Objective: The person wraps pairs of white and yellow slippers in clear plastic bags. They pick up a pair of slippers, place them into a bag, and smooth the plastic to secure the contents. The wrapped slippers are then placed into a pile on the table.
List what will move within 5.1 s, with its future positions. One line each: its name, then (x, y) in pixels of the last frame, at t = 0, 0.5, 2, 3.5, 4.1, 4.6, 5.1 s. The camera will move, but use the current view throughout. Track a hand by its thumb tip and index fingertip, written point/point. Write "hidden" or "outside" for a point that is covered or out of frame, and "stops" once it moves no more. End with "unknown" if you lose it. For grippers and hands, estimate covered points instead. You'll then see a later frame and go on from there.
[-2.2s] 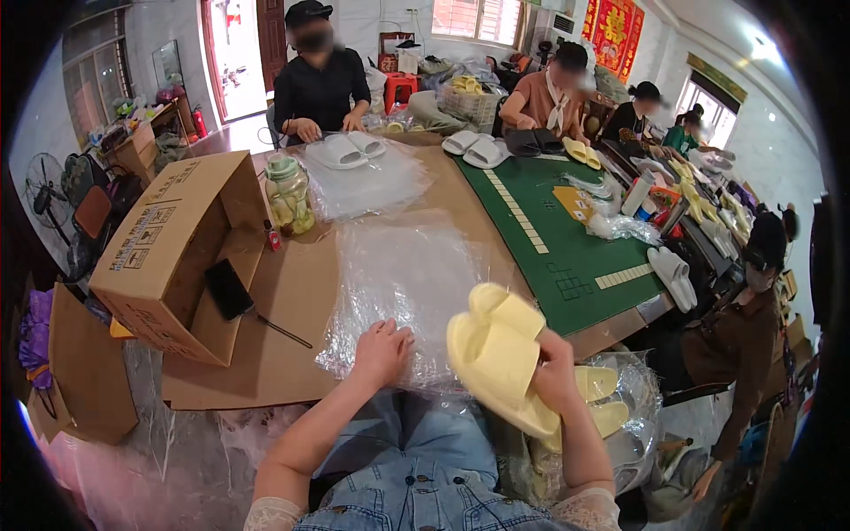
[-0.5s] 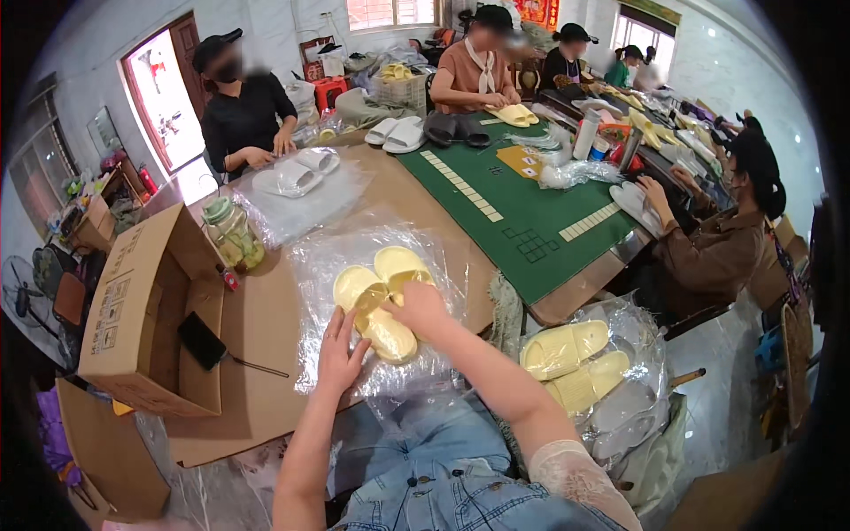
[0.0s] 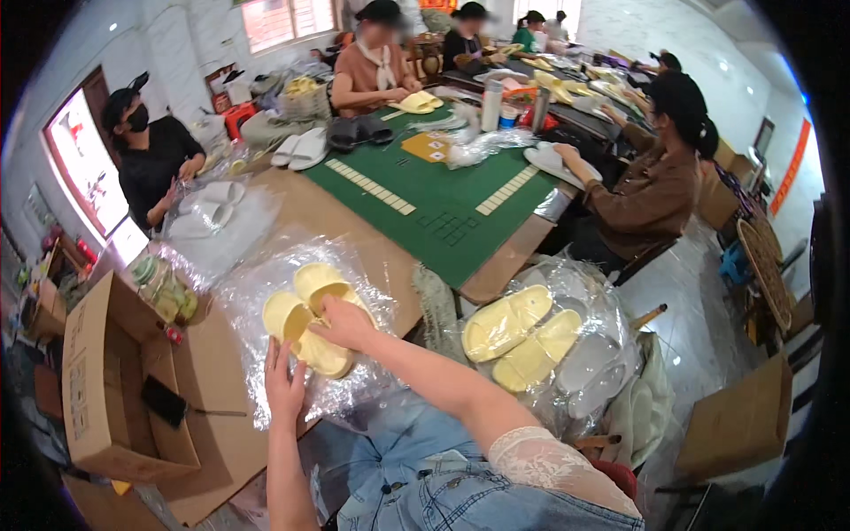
bagged pair of yellow slippers: (522, 337) (522, 337) (494, 354) stops
green woven sack: (558, 365) (558, 365) (549, 357) (536, 358) (532, 352) stops
left hand: (299, 366)/(287, 341) (285, 367)/(275, 349) (475, 461)/(482, 451) (485, 444)/(486, 439) (482, 446)/(487, 435) (482, 445)/(495, 434) (481, 447)/(497, 435)
right hand: (314, 325)/(328, 310) (560, 278)/(560, 274) (460, 385)/(460, 355) (555, 266)/(558, 255) (567, 260)/(560, 240) (588, 252)/(588, 239) (586, 249)/(586, 232)

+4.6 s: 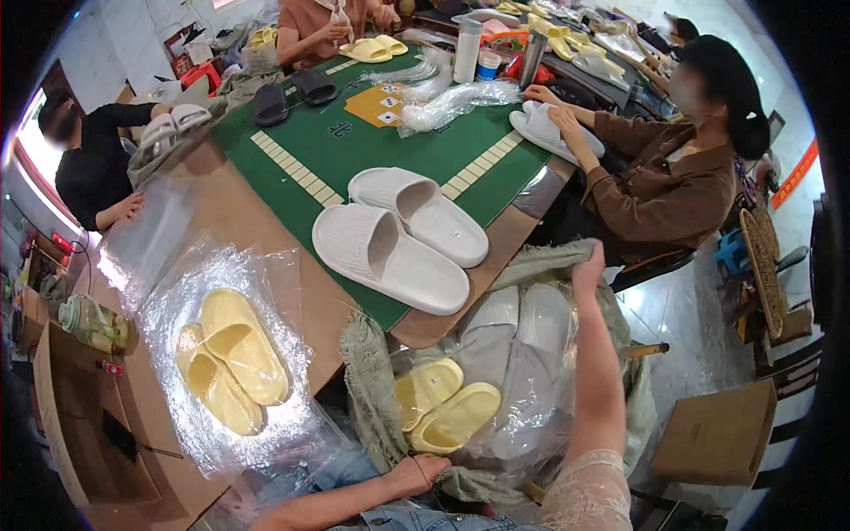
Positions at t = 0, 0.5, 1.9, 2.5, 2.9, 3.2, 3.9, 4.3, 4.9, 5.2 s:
pair of yellow slippers: (232, 360) (232, 360) (232, 360) (232, 360) (232, 360) (232, 360) (232, 360) (208, 369) (218, 404) (331, 508)
clear plastic bag: (242, 372) (242, 372) (242, 372) (242, 372) (242, 372) (242, 372) (242, 372) (219, 381) (216, 404) (347, 513)
green woven sack: (498, 378) (498, 387) (490, 393) (500, 383) (493, 392) (493, 401) (439, 482) (431, 492) stops
left hand: (429, 478)/(444, 467) (422, 490)/(441, 478) (435, 478)/(441, 473) (434, 492)/(453, 484) (425, 481)/(443, 471) (415, 499)/(428, 495) (374, 518)/(384, 504) (208, 401)/(192, 386) (216, 389)/(189, 374) (217, 392)/(192, 376)
right hand: (585, 255)/(588, 240) (584, 257)/(587, 234) (579, 298)/(579, 295) (615, 246)/(615, 239) (529, 333)/(547, 285) (472, 397)/(480, 356) (407, 398)/(417, 378) (230, 363)/(251, 350) (259, 361)/(275, 355) (423, 406)/(445, 403)

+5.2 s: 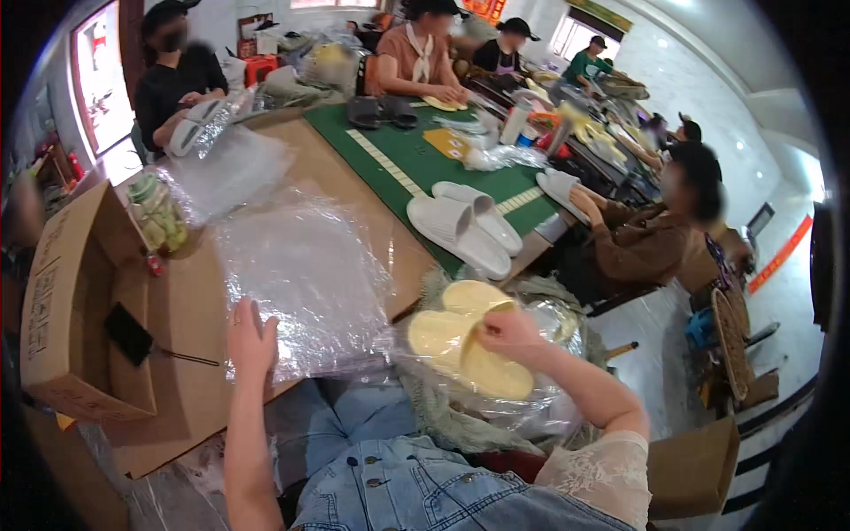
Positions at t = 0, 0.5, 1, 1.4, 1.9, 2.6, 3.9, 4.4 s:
pair of yellow slippers: (471, 339) (504, 355) stops
clear plastic bag: (478, 348) (507, 362) (516, 361) stops
pair of white slippers: (464, 228) (464, 228) (467, 228) (446, 250) (451, 268) (449, 269) (384, 341) (339, 323)
left hand: (271, 319)/(247, 300) (268, 322)/(248, 300) (273, 322)/(251, 303) (283, 313)/(265, 298) (322, 319)/(306, 300) (333, 321)/(312, 312) (329, 314)/(326, 298) (368, 337)/(369, 309)
right hand: (482, 331)/(494, 335) (505, 360)/(515, 355) (488, 237)/(495, 228) (450, 243)/(462, 238) (451, 258)/(464, 256) (450, 260)/(462, 260) (382, 338)/(391, 330) (338, 320)/(336, 314)

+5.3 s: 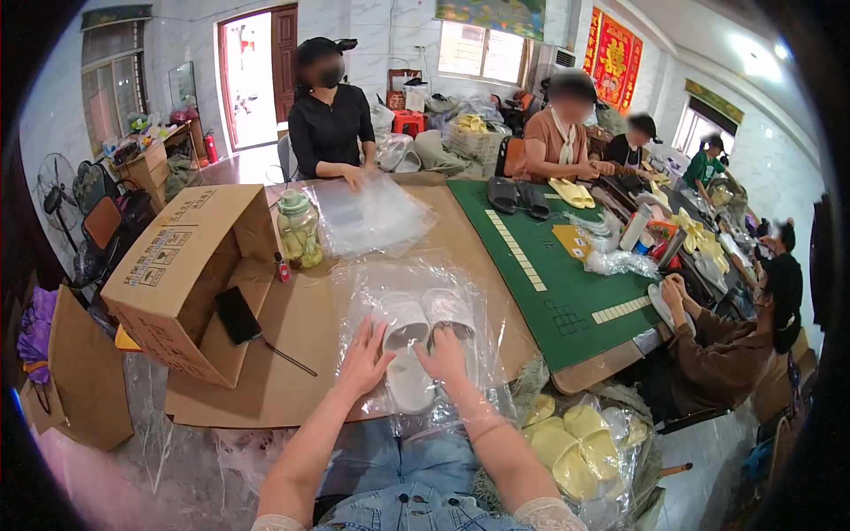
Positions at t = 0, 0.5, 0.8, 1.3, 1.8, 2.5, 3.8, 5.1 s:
pair of white slippers: (425, 342) (419, 346) (415, 347) (419, 348) (423, 342) (436, 345) (423, 348) (540, 413)
clear plastic bag: (425, 348) (423, 351) (420, 352) (422, 353) (418, 349) (427, 349) (420, 351) (541, 420)
left hand: (396, 355)/(383, 323) (385, 349)/(376, 327) (382, 348)/(375, 328) (380, 347)/(374, 329) (375, 348)/(369, 330) (373, 347)/(369, 328) (376, 346)/(369, 331) (374, 353)/(373, 344)
right hand: (416, 348)/(434, 335) (422, 345)/(436, 337) (423, 346)/(436, 337) (422, 345)/(436, 336) (417, 346)/(429, 336) (417, 345)/(432, 333) (429, 346)/(441, 349) (534, 396)/(541, 393)

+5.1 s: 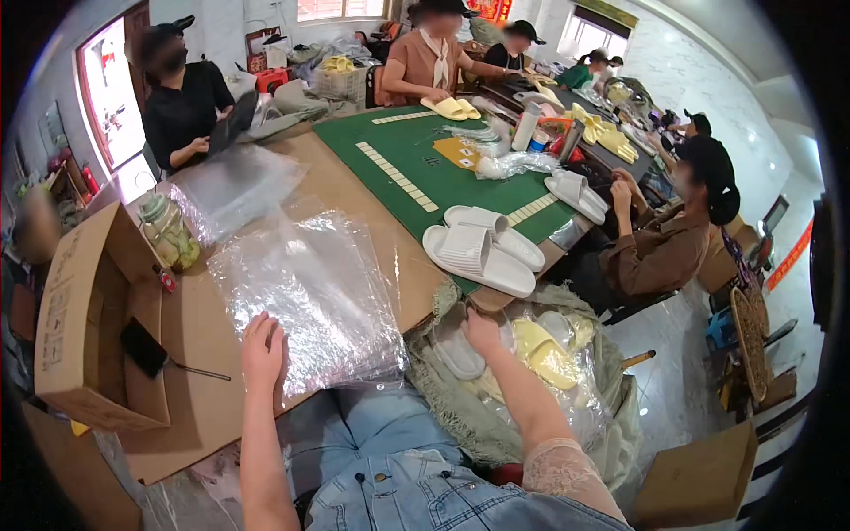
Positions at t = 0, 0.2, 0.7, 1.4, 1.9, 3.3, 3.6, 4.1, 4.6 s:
pair of white slippers: (483, 250) (483, 250) (483, 250) (481, 250) (387, 342) (384, 294) (396, 379) (361, 383) (367, 372)
clear plastic bag: (312, 303) (312, 303) (312, 303) (312, 303) (312, 303) (292, 312) (299, 302) (294, 293) (300, 300)
left hand: (278, 332)/(273, 322) (281, 331)/(275, 321) (280, 334)/(275, 322) (285, 333)/(279, 321) (286, 333)/(280, 322) (304, 357)/(303, 345) (291, 340)/(297, 342) (289, 338)/(297, 338) (317, 357)/(326, 342)
right hand: (461, 320)/(468, 314) (493, 324)/(505, 322) (441, 400)/(444, 380) (487, 253)/(498, 241) (417, 329)/(413, 313) (397, 285)/(409, 288) (422, 372)/(414, 357) (375, 377)/(379, 364) (365, 369)/(378, 360)

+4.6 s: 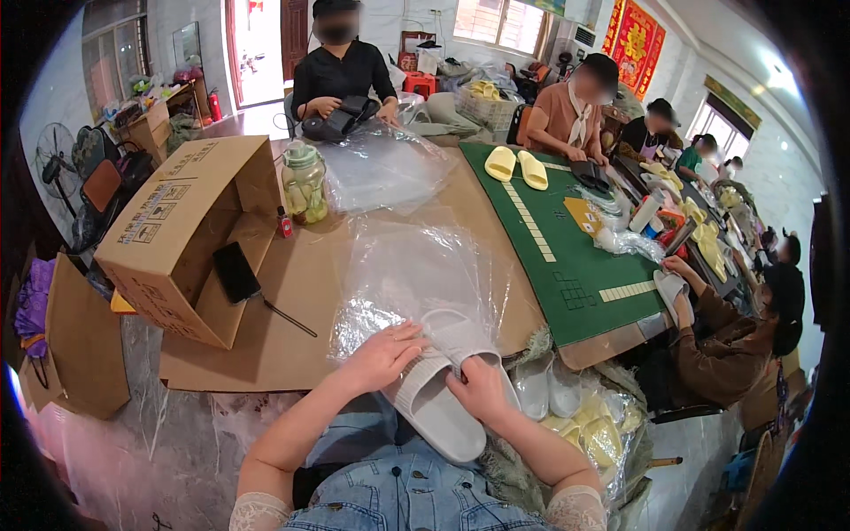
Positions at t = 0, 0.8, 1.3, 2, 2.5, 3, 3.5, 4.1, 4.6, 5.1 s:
pair of white slippers: (448, 381) (428, 309) (432, 314) stops
clear plastic bag: (418, 295) (427, 308) (429, 318) stops
left hand: (414, 350)/(426, 340) (423, 384)/(442, 380) (395, 325)/(384, 288) (387, 318)/(380, 291) (381, 314)/(378, 293) stops
right hand: (447, 377)/(461, 374) (426, 301)/(439, 303) (428, 371)/(431, 342) (464, 323)/(471, 323) (428, 317)/(450, 313) stops

